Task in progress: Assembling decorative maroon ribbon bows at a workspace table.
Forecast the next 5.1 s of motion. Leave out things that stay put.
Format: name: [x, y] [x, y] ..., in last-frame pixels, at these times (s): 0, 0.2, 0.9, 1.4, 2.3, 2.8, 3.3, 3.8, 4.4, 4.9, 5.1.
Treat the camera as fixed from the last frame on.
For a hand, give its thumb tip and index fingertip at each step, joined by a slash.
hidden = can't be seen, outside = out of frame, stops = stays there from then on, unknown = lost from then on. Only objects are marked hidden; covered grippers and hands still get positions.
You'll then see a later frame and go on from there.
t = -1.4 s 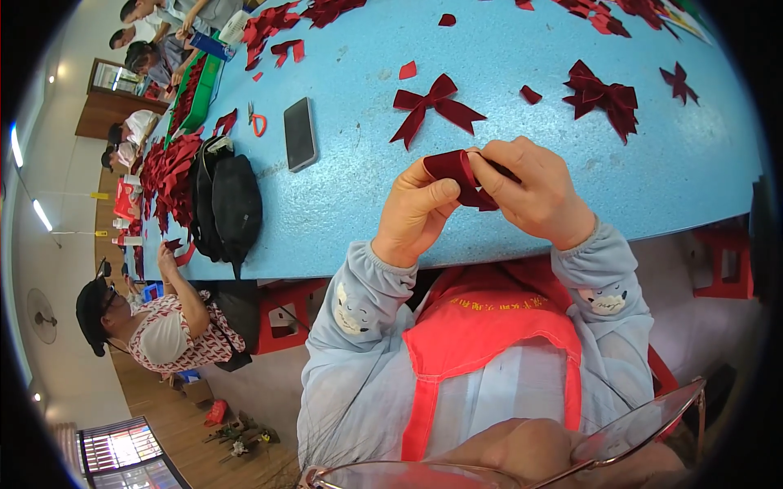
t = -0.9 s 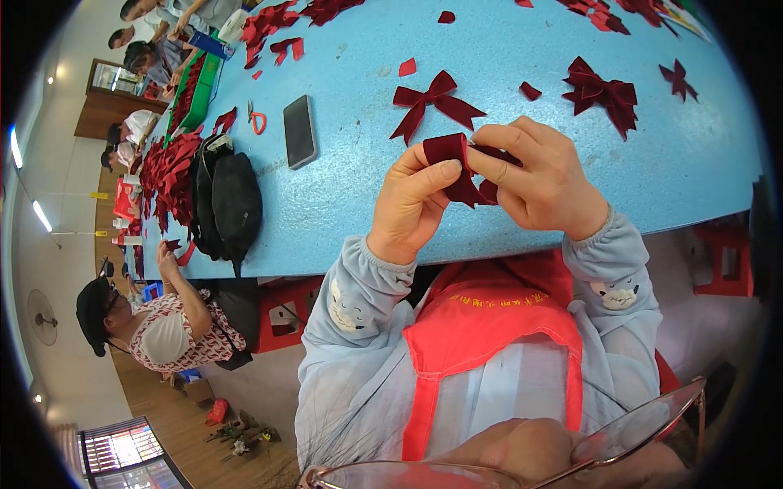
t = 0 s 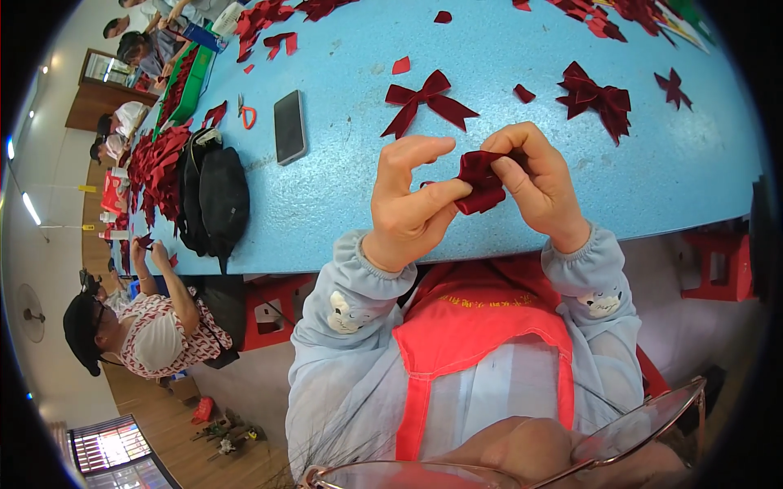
maroon velvet ribbon bow: [481, 182] [480, 182] [470, 178] [472, 176] [460, 170] [458, 176] [457, 176] [451, 185] [458, 196] [460, 185] [465, 181]
left hand: [450, 191]/[464, 185] [460, 189]/[465, 180] [469, 177]/[459, 172] [468, 169]/[470, 151] [449, 162]/[455, 152] [444, 165]/[453, 153] [441, 164]/[460, 156] [441, 177]/[451, 172] [452, 195]/[457, 183] [417, 201]/[451, 171] [408, 193]/[448, 163]
right hand: [498, 169]/[496, 155] [501, 168]/[496, 159] [491, 166]/[485, 157] [482, 165]/[482, 158] [493, 171]/[487, 151] [503, 162]/[493, 147] [502, 154]/[486, 145] [513, 182]/[512, 178] [480, 198]/[472, 187] [497, 189]/[489, 173] [510, 190]/[504, 172]

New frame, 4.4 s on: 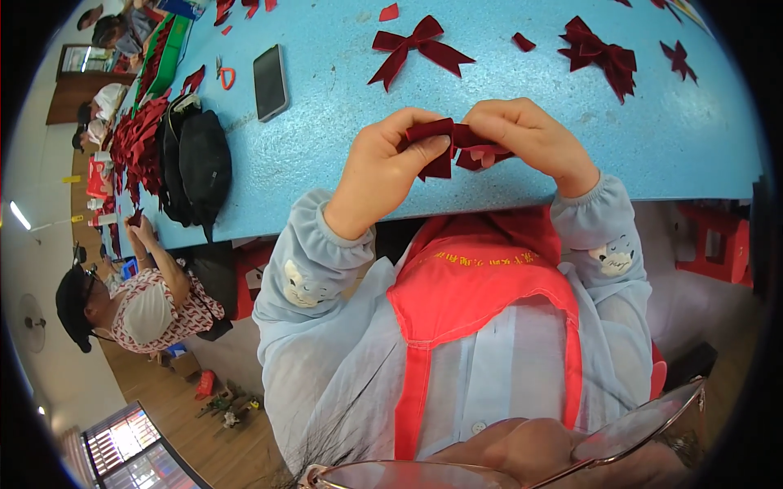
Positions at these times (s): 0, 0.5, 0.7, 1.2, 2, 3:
maroon velvet ribbon bow: [454, 142] [457, 129] [463, 124] [474, 110] [471, 113] [446, 127]
left hand: [447, 140]/[453, 128] [409, 148]/[446, 113] [398, 138]/[443, 103] [403, 125]/[454, 82] [434, 117]/[447, 92] [443, 119]/[450, 112]
right hand: [478, 145]/[468, 133] [499, 134]/[489, 117] [513, 135]/[507, 115] [530, 146]/[532, 135] [575, 127]/[579, 115] [476, 118]/[472, 120]

